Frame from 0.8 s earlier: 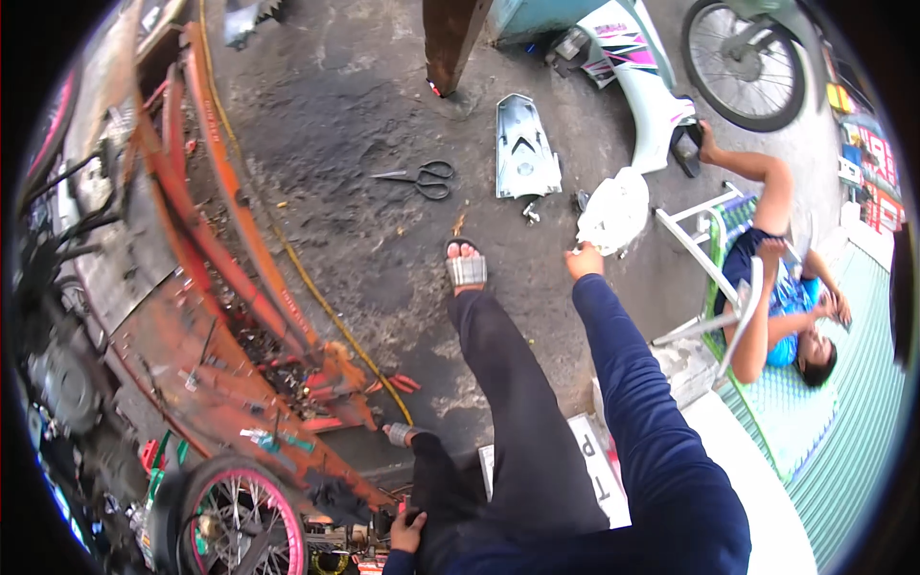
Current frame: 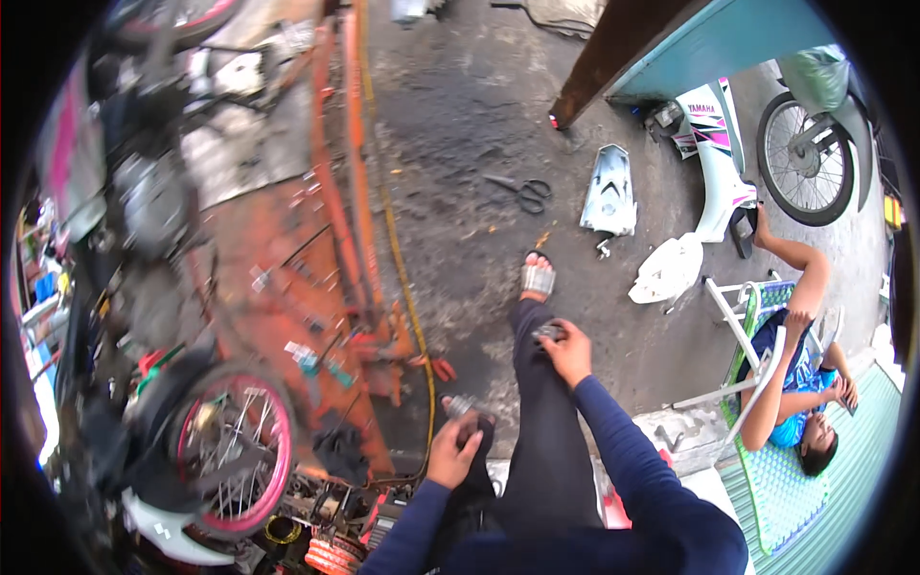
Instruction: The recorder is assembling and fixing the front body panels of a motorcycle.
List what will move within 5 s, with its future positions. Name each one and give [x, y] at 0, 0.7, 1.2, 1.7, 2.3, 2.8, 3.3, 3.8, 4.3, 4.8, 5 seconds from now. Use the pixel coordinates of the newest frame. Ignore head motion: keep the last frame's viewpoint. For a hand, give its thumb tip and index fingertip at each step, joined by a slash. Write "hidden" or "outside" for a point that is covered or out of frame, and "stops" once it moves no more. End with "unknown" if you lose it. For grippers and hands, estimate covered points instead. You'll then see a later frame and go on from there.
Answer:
round black motorcycle horn: [549, 333] outside [166, 559] [137, 533] [130, 530] [134, 537] [132, 536] [130, 534] [128, 533] [130, 535] [136, 516]
left hand: [478, 434]/[474, 421] outside [163, 557]/[154, 542] [137, 531]/[124, 516] [130, 533]/[118, 514] [133, 537]/[122, 521] [131, 537]/[121, 519] [128, 534]/[119, 520] [128, 533]/[117, 517] [127, 536]/[118, 515] [132, 513]/[128, 496]
right hand: [543, 337]/[554, 322] outside [139, 508]/[136, 505] [119, 522]/[110, 507] [111, 517]/[107, 506] [117, 522]/[109, 517] [121, 519]/[113, 509] [107, 518]/[102, 507] [112, 530]/[109, 520] [117, 537]/[113, 529] [113, 529]/[107, 522]

